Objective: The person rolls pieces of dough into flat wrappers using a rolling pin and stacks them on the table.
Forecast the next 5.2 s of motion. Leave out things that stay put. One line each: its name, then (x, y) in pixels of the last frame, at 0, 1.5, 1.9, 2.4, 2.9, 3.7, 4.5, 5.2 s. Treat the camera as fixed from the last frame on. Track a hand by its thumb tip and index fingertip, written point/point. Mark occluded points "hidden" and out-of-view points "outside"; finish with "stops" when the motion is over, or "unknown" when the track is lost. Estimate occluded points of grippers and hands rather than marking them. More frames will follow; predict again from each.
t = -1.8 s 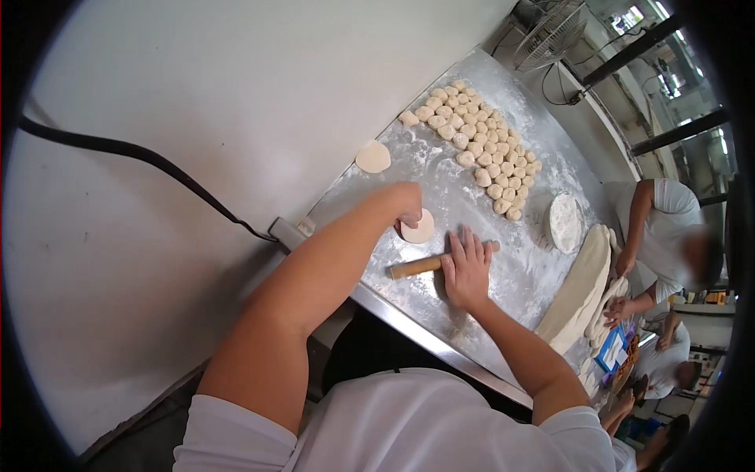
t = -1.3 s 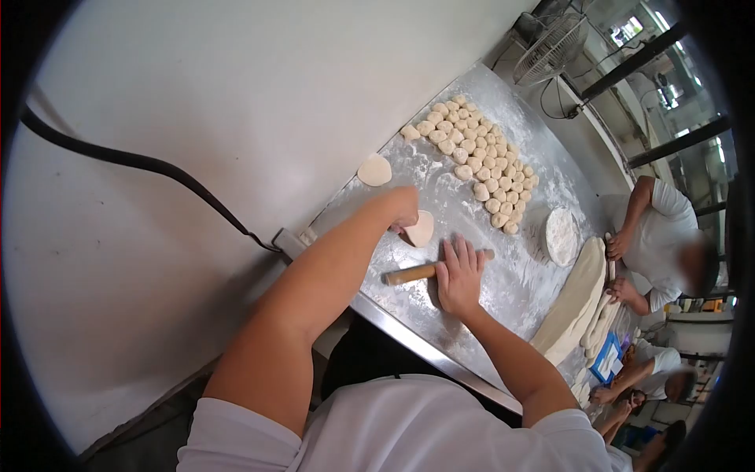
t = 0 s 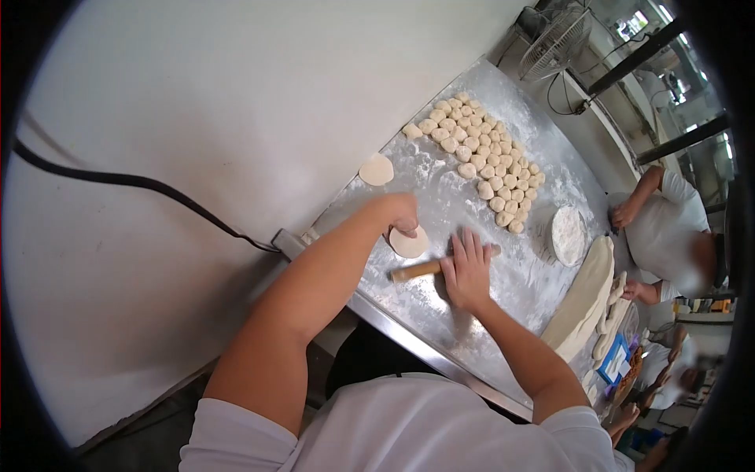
flat round dough wrapper: (408, 240) (390, 223) (380, 192) (386, 192) (391, 195) (384, 193) (402, 178) (402, 178)
flat round dough wrapper: (376, 170) (376, 170) (385, 172) (395, 175) (406, 178) (411, 174) hidden hidden
small piece of dough: (467, 171) (467, 171) (467, 171) (467, 171) (467, 171) (467, 171) (467, 168) (431, 229)
left hand: (410, 237)/(399, 232) (379, 209)/(379, 204) (379, 177)/(380, 175) (392, 175)/(391, 176) (390, 192)/(389, 186) (399, 173)/(396, 160) (453, 175)/(459, 169) (424, 231)/(436, 224)
right hand: (443, 260)/(457, 234) (433, 269)/(442, 243) stops

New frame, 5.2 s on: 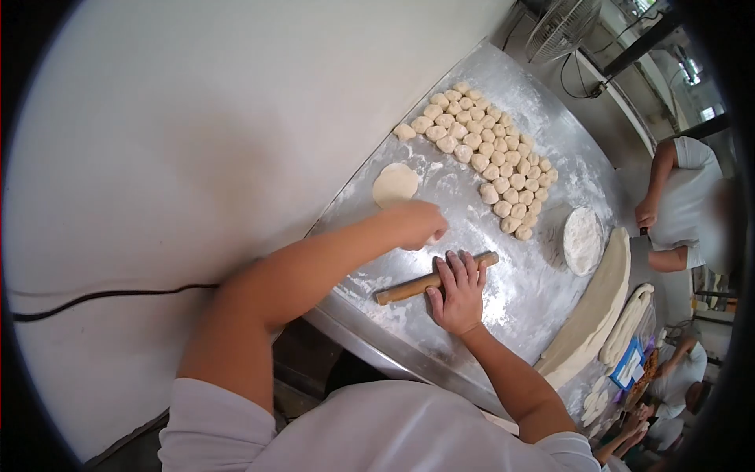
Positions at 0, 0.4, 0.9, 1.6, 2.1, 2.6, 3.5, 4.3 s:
wooden rolling pin: (436, 278) (436, 279) (436, 281) (421, 266) (410, 252) (409, 243) (428, 284) (412, 231)
small piece of dough: (429, 238) (422, 243) (414, 248) (388, 254) (381, 252) (385, 252) (394, 252) (391, 245)
left hand: (419, 244)/(432, 235) (447, 237)/(430, 231) (420, 247)/(413, 233) (384, 249)/(374, 245) (378, 240)/(372, 239) (386, 242)/(373, 239) (387, 259)/(375, 254) (385, 237)/(386, 226)
right hand: (429, 289)/(440, 259) (430, 289)/(440, 261) (431, 290)/(440, 264) (404, 257)/(417, 223) (392, 223)/(410, 189) (385, 204)/(409, 172) (423, 279)/(430, 249) (392, 184)/(415, 150)

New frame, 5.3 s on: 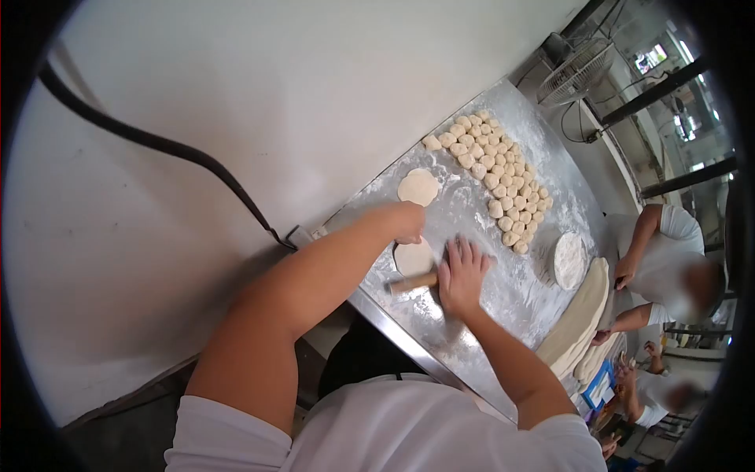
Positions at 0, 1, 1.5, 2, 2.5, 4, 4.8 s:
wooden rolling pin: (441, 275) (433, 259) (442, 288) (443, 288) (444, 287) hidden (452, 296)
small piece of dough: (413, 256) (404, 248) (414, 196) stops
small piece of dough: (432, 143) (432, 143) (432, 143) (442, 146) (448, 215) (401, 277) (382, 293)
left hand: (413, 245)/(413, 237) (398, 241)/(387, 238) (408, 174)/(413, 169) (443, 157)/(438, 143) (451, 218)/(452, 218) (396, 284)/(396, 268) (384, 297)/(380, 283)
right hand: (440, 266)/(451, 242) (430, 232)/(451, 212) (439, 296)/(453, 268) unknown

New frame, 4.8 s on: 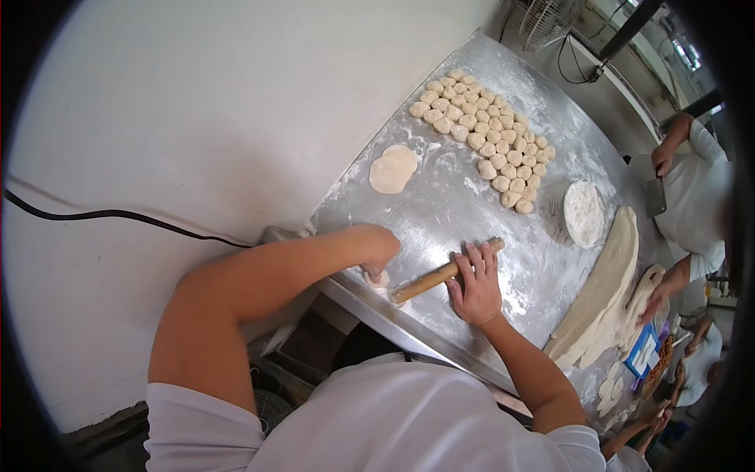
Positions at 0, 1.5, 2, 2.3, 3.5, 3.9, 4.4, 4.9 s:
wooden rolling pin: (448, 271) (441, 239) (449, 258) (436, 212) (438, 212) (434, 227) (436, 236) (447, 256)
small piece of dough: (376, 277) (412, 235) (419, 227) (415, 227) (411, 222) (406, 228) (401, 223) (407, 229)
left hand: (377, 281)/(372, 267) (419, 229)/(418, 223) (416, 222)/(408, 222) (410, 215)/(405, 218) (415, 207)/(399, 206) (405, 222)/(391, 217) (400, 220)/(388, 218) (409, 228)/(398, 229)
right hand: (451, 282)/(458, 255) (427, 212)/(449, 183) (446, 256)/(457, 229) (424, 170)/(444, 147) (426, 173)/(446, 148) (424, 197)/(440, 172) (424, 217)/(440, 191) (446, 255)/(455, 230)

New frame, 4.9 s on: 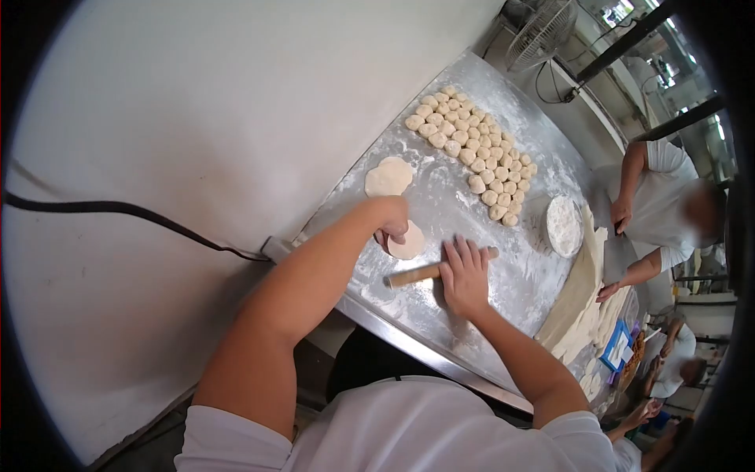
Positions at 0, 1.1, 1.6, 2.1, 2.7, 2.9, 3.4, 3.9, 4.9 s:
small piece of dough: (405, 241) (400, 233) (395, 230) (381, 195) (376, 190) stops
small piece of dough: (438, 139) (438, 139) (438, 139) (438, 139) (441, 142) (434, 204) hidden hidden (400, 260)
left hand: (405, 240)/(393, 241) (395, 227)/(395, 218) (387, 228)/(383, 220) (394, 167)/(395, 158) (436, 148)/(440, 142) (428, 208)/(432, 201) (400, 290)/(401, 290) (434, 218)/(419, 215) (409, 265)/(390, 254)

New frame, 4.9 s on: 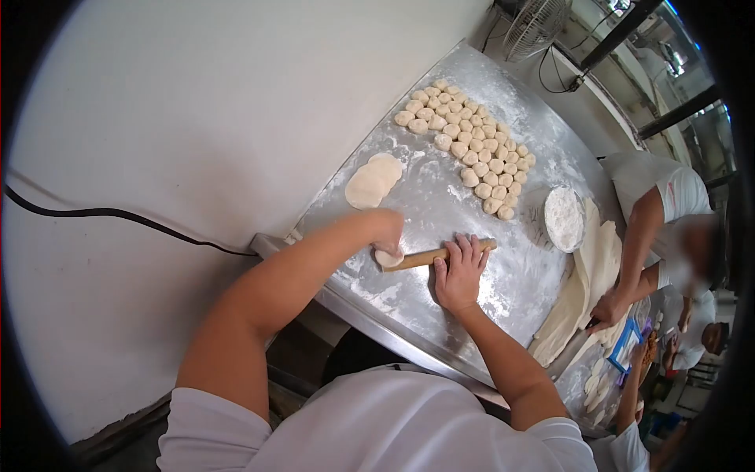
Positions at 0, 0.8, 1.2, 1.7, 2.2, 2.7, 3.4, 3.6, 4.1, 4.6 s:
wooden rolling pin: (439, 255) (427, 227) (431, 230) (431, 248) (431, 264) (432, 269) (425, 267) (418, 228) (430, 273) (423, 253)
small piece of dough: (389, 255) (401, 239) (398, 239) (400, 235) (396, 238) (413, 234) (397, 238) (392, 228) (402, 231) (404, 227)
left hand: (398, 259)/(381, 249) (406, 221)/(396, 220) (404, 231)/(392, 229) (399, 236)/(384, 237) (389, 232)/(381, 232) (412, 234)/(405, 233) (395, 223)/(388, 218) (397, 217)/(393, 215) (397, 231)/(385, 230) (393, 221)/(386, 218)
right hand: (437, 260)/(447, 243) (413, 193)/(429, 164) (418, 198)/(437, 170) (423, 233)/(439, 207) (425, 261)/(435, 235) (433, 276)/(442, 250) (422, 264)/(433, 234) (408, 182)/(428, 156) (432, 275)/(440, 249) (426, 238)/(439, 217)

